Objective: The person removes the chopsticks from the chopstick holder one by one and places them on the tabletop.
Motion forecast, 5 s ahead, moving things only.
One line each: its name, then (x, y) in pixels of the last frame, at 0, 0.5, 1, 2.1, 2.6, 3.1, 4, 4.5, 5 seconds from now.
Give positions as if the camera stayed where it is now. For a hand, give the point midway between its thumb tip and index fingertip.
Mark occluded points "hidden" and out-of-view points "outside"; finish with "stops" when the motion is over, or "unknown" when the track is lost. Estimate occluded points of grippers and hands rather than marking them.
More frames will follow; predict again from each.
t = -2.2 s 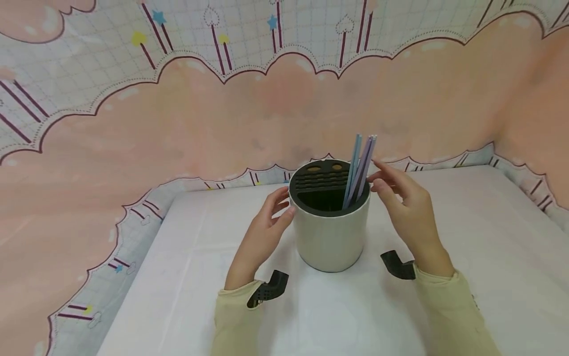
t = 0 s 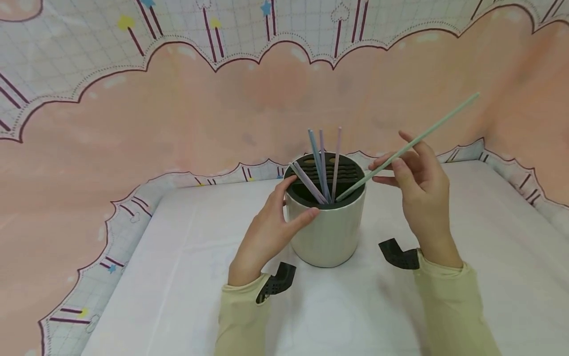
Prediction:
light green chopstick: (408, 147) (448, 148) (387, 191) (388, 226) stops
pink chopstick: (337, 166) (337, 166) (337, 166) (337, 166) (337, 166) (337, 166) (337, 166) (326, 171) (332, 179)
right hand: (391, 146) (441, 141) (383, 179) (381, 213) (382, 196) (369, 172) (338, 175) (328, 186) (326, 198)

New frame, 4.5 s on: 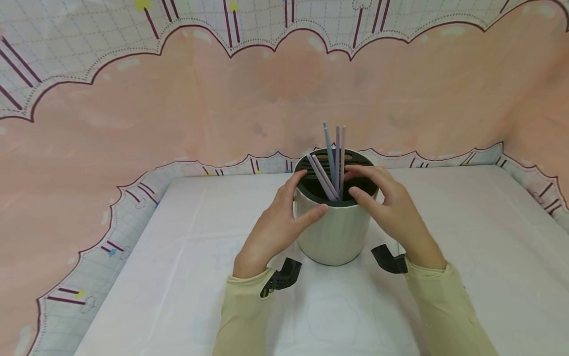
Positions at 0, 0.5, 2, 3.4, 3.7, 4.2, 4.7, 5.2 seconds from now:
pink chopstick: (342, 165) (348, 173) (478, 158) (421, 185) (417, 195) (418, 211) (413, 217) (401, 216)
right hand: (342, 181) (339, 193) (481, 143) (405, 175) (402, 183) (399, 189) (394, 201) (391, 212)

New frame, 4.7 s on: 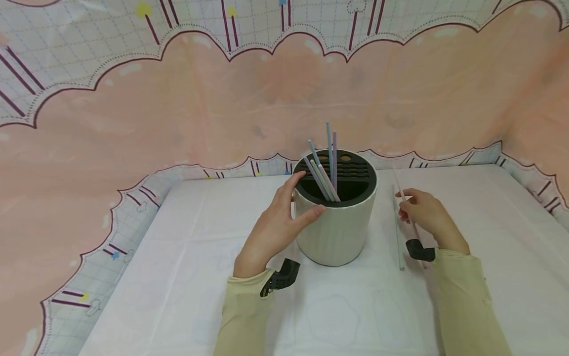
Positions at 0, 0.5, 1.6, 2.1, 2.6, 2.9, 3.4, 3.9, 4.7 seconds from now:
pink chopstick: (410, 216) (398, 214) (403, 218) stops
pink chopstick: (335, 164) (335, 164) (335, 164) (335, 164) (335, 164) (335, 164) (325, 175) (352, 167) (380, 156)
right hand: (392, 200) (389, 211) (398, 191) (381, 163) (346, 173) (331, 183) (328, 193) (338, 188) (356, 167)

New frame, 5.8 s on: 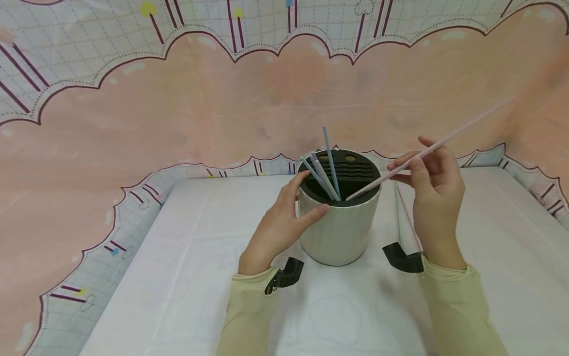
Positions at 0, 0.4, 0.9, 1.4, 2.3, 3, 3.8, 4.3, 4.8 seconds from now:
pink chopstick: (430, 149) (466, 153) (490, 159) (441, 181) (432, 197) (427, 210) (425, 221) (420, 229) (424, 230)
right hand: (407, 150) (445, 146) (475, 146) (440, 157) (421, 184) (417, 193) (414, 208) (411, 213) (390, 187)

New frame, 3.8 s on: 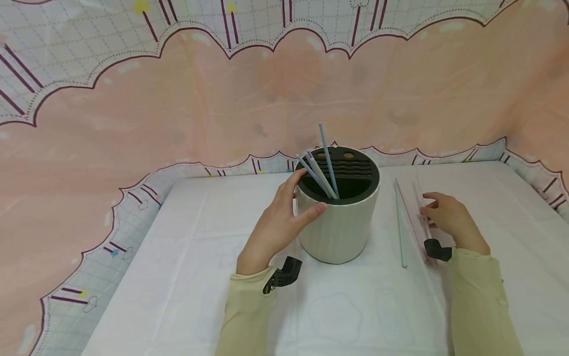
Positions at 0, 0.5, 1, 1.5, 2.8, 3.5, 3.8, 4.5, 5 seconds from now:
right hand: (414, 204) (411, 209) (390, 183) (372, 170) (344, 177) (335, 183) (333, 184) stops

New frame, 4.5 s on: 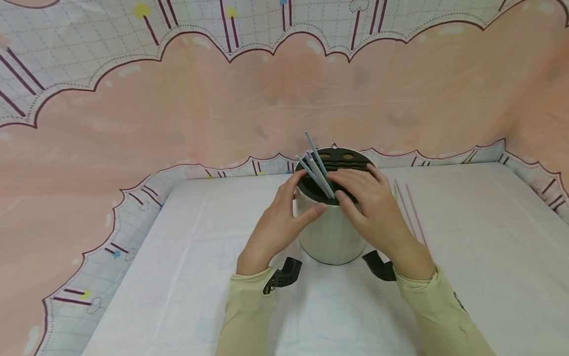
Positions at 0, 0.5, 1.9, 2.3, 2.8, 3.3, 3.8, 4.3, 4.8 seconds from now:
blue chopstick: (319, 164) (324, 165) (343, 163) (350, 161) (364, 157) (387, 154) (396, 149) (393, 152) (392, 154)
right hand: (326, 185) (329, 186) (330, 183) (332, 180) (343, 171) (363, 161) (385, 152) stops

